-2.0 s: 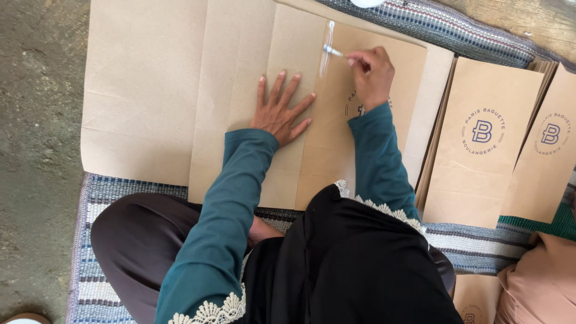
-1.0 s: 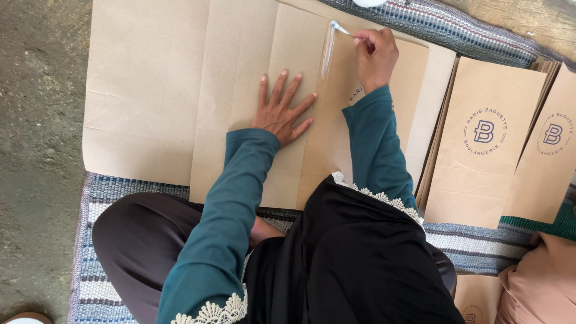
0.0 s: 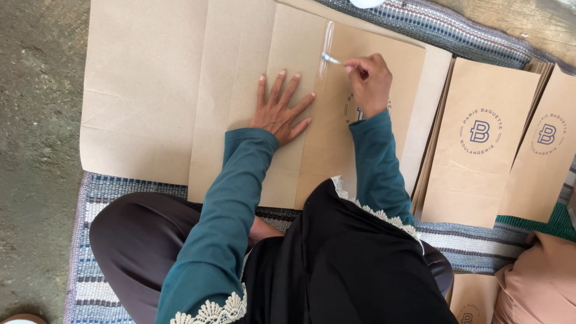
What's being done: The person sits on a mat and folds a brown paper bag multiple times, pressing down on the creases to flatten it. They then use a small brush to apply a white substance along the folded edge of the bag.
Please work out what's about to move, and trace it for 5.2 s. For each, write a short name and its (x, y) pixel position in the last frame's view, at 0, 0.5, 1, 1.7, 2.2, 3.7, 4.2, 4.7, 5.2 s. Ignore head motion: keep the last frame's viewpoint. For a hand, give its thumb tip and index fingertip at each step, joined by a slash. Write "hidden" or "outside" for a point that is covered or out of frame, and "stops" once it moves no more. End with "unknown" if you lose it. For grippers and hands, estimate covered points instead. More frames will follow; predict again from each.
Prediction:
small white and blue glue brush: (336, 61) (335, 60) (327, 102) (324, 118) (334, 79) (321, 108) (317, 129) (327, 95) (315, 142)
left hand: (311, 120)/(314, 94) (310, 119)/(314, 95) (310, 121)/(302, 87) stops
right hand: (351, 63)/(346, 60) (349, 70)/(343, 65) (340, 110)/(336, 106) (338, 124)/(335, 122) (348, 90)/(343, 86) (326, 121)/(325, 117) (321, 141)/(320, 138) (331, 108)/(329, 104) (322, 154)/(319, 150)

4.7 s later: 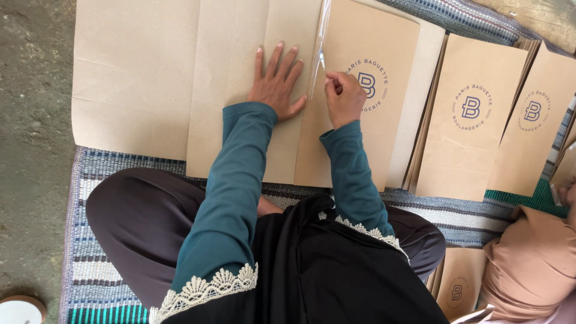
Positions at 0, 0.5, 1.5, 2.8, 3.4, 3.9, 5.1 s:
small white and blue glue brush: (324, 67) (313, 116) (311, 118) (312, 96) (312, 108) (311, 129) (312, 143)
left hand: (306, 98)/(300, 59) (306, 98)/(300, 59) (300, 89)/(297, 65) (298, 150)/(296, 107) (300, 150)/(298, 108) stops
right hand: (328, 80)/(325, 76) (320, 128)/(317, 123) (319, 131)/(315, 125) (313, 110)/(313, 104) (316, 122)/(316, 116) (316, 141)/(316, 136) (317, 156)/(314, 149)

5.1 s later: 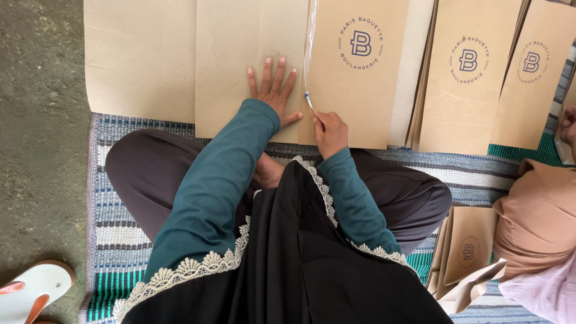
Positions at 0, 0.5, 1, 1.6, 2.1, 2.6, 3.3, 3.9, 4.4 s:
small white and blue glue brush: (311, 105) (312, 72) (310, 104) (310, 85) (308, 112) (307, 104) (307, 98) (306, 116) (308, 102)
right hand: (317, 117)/(314, 111) (317, 87)/(311, 86) (319, 122)/(312, 116) (317, 102)/(313, 97) (313, 129)/(311, 124) (313, 120)/(310, 117) (312, 115)/(310, 112) (310, 130)/(307, 126) (316, 120)/(311, 112)

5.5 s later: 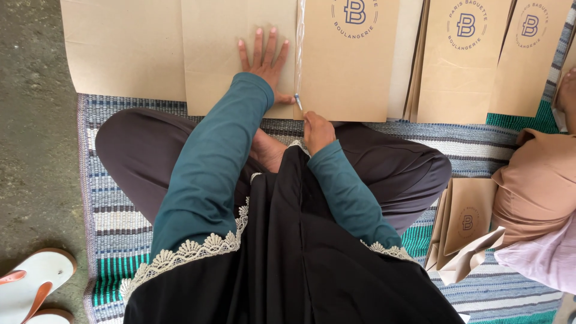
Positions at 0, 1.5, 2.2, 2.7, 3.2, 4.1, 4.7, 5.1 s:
small white and blue glue brush: (301, 107) (300, 113) (299, 115) (301, 114) (303, 110) (298, 113) (312, 110) (311, 95)
left hand: (295, 104)/(287, 41) (292, 117)/(293, 53) stops
right hand: (307, 120)/(304, 118) (306, 128)/(302, 129) (306, 127)/(305, 127) (307, 127)/(307, 127) (305, 125)/(308, 127) (301, 128)/(299, 131) (320, 123)/(317, 117) (321, 96)/(318, 94)

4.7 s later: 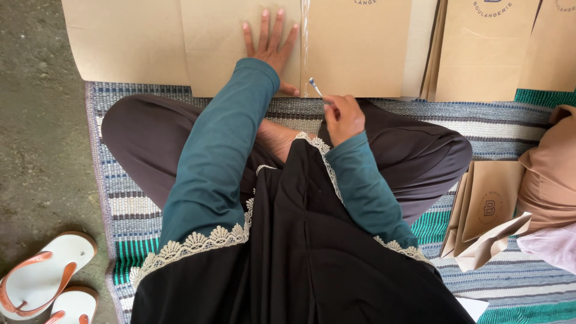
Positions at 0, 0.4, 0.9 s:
small white and blue glue brush: (318, 91) (317, 75) (315, 96)
right hand: (327, 105)/(324, 98) (328, 76)/(324, 74) (329, 95)/(324, 93)

